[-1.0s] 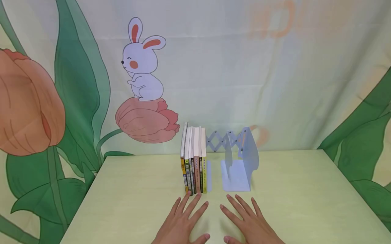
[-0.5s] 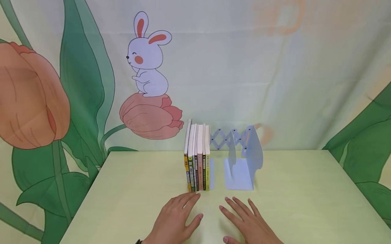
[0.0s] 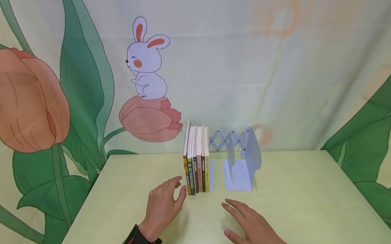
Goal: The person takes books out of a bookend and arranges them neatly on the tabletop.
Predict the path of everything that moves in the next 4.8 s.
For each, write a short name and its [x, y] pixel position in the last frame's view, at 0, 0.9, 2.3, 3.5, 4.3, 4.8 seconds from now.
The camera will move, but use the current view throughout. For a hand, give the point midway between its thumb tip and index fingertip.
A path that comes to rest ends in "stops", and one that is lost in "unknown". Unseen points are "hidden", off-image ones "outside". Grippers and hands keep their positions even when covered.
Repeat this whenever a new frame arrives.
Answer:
left hand: [181, 176] [181, 158] [182, 151] stops

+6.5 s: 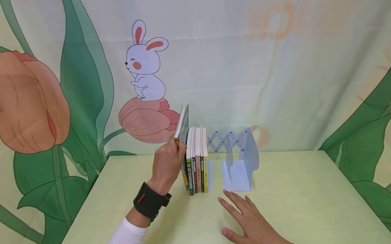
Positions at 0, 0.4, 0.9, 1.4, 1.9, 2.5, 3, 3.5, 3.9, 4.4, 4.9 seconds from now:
blue geography book with yellow spine: [182, 140] [182, 137] [181, 133] [180, 130] [179, 125] [178, 121] [180, 115] [183, 114] [187, 120] [197, 132] [202, 146]
left hand: [177, 139] [177, 139] [175, 135] [174, 130] [173, 127] [170, 125] [165, 125] [166, 127] [167, 134] [173, 144] [178, 153]
right hand: [213, 203] [213, 202] [213, 202] [213, 202] [213, 202] [213, 201] [214, 200] [217, 197] [223, 188] [227, 182] [228, 178]

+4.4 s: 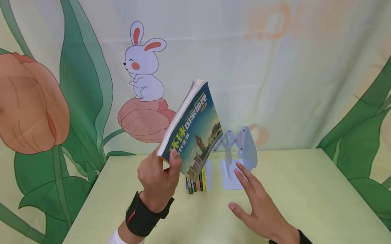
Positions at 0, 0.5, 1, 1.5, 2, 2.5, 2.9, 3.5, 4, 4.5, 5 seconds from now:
blue geography book with yellow spine: [194, 131] [199, 144] [205, 156] [207, 168] [209, 177] [211, 185] [213, 191] [213, 194] [213, 194] [213, 193] [220, 188]
left hand: [171, 143] [176, 151] [182, 159] [181, 168] [184, 172] [184, 175] [186, 177] [184, 174] [182, 170] [180, 168] [186, 176]
right hand: [225, 180] [226, 176] [229, 172] [228, 170] [226, 169] [228, 165] [229, 165] [227, 168] [230, 169] [233, 170] [238, 168]

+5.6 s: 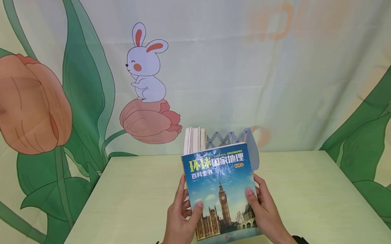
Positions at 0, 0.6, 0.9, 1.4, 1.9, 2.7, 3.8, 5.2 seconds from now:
blue geography book with yellow spine: [221, 193] [222, 199] [222, 202] [221, 208] [221, 212] [220, 218] [220, 225] [220, 229]
left hand: [190, 179] [191, 179] [191, 182] [192, 187] [192, 190] [192, 198] [193, 207] [194, 216]
right hand: [237, 173] [238, 179] [237, 181] [236, 186] [235, 189] [233, 198] [230, 205] [231, 214]

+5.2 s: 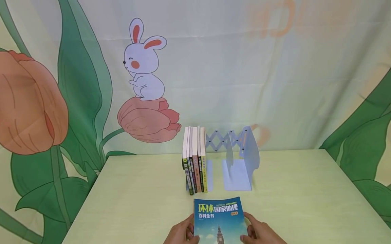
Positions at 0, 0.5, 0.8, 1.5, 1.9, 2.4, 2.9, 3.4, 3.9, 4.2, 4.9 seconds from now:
left hand: [194, 215] [195, 216] [194, 216] [194, 214] [193, 210] [194, 208] [186, 191] unknown
right hand: [231, 213] [231, 214] [231, 214] [232, 216] [231, 211] [229, 205] [223, 208] [222, 206] [223, 204] stops

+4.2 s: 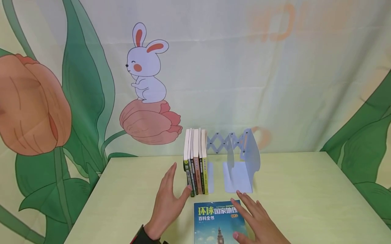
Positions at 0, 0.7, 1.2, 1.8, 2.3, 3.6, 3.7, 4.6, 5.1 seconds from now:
left hand: [180, 168] [180, 161] [182, 160] [182, 159] [182, 159] [183, 158] [183, 158] [184, 157] [183, 155]

